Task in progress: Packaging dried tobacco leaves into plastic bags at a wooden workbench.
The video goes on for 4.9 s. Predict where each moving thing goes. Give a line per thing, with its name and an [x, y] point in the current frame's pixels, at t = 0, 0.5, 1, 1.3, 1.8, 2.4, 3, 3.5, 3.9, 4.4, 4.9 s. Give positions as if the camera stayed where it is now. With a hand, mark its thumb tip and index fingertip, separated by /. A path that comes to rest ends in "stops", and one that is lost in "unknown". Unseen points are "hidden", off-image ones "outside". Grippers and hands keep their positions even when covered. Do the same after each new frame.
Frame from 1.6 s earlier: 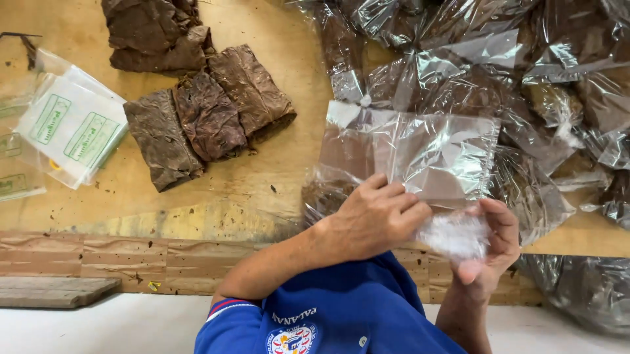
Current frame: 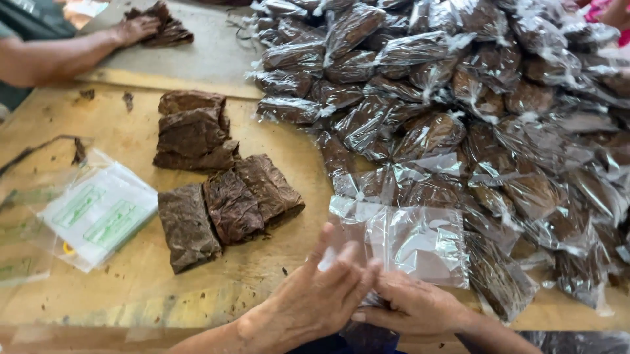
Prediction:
clear plastic bag filled with tobacco: [366, 297] [341, 292] [335, 183] [364, 295] [359, 244] [366, 239] [359, 238] [359, 233] [333, 258] [412, 145] hidden
left hand: [346, 285]/[379, 265] [333, 273]/[316, 278] [369, 256]/[372, 258] [370, 233]/[376, 231] [362, 207]/[366, 202] [366, 222]/[362, 212] [351, 222]/[353, 218] [363, 237]/[361, 223] [309, 239]/[308, 236] [269, 241]/[264, 232] [299, 268]/[295, 261]
right hand: [362, 317]/[350, 288] [355, 283]/[358, 274] [404, 248]/[389, 253] [398, 257]/[390, 257] [377, 216]/[377, 206] [371, 219]/[366, 210] [361, 226]/[362, 223] [363, 230]/[357, 235] [347, 275]/[342, 246] [460, 171]/[440, 165] [460, 221]/[462, 213]

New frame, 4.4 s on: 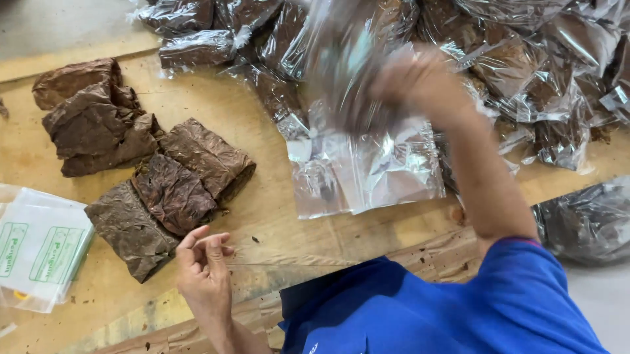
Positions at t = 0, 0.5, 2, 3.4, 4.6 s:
empty clear plastic bag: [366, 167] [366, 167] [341, 178] [384, 142] [315, 201]
left hand: [214, 238]/[207, 229] [257, 254]/[252, 246] [272, 222]/[274, 214] [318, 185]/[310, 178] [318, 226]/[306, 232]
right hand: [411, 81]/[385, 81] [423, 141]/[424, 130] [404, 149]/[411, 147] [434, 93]/[450, 93] [319, 233]/[330, 211]

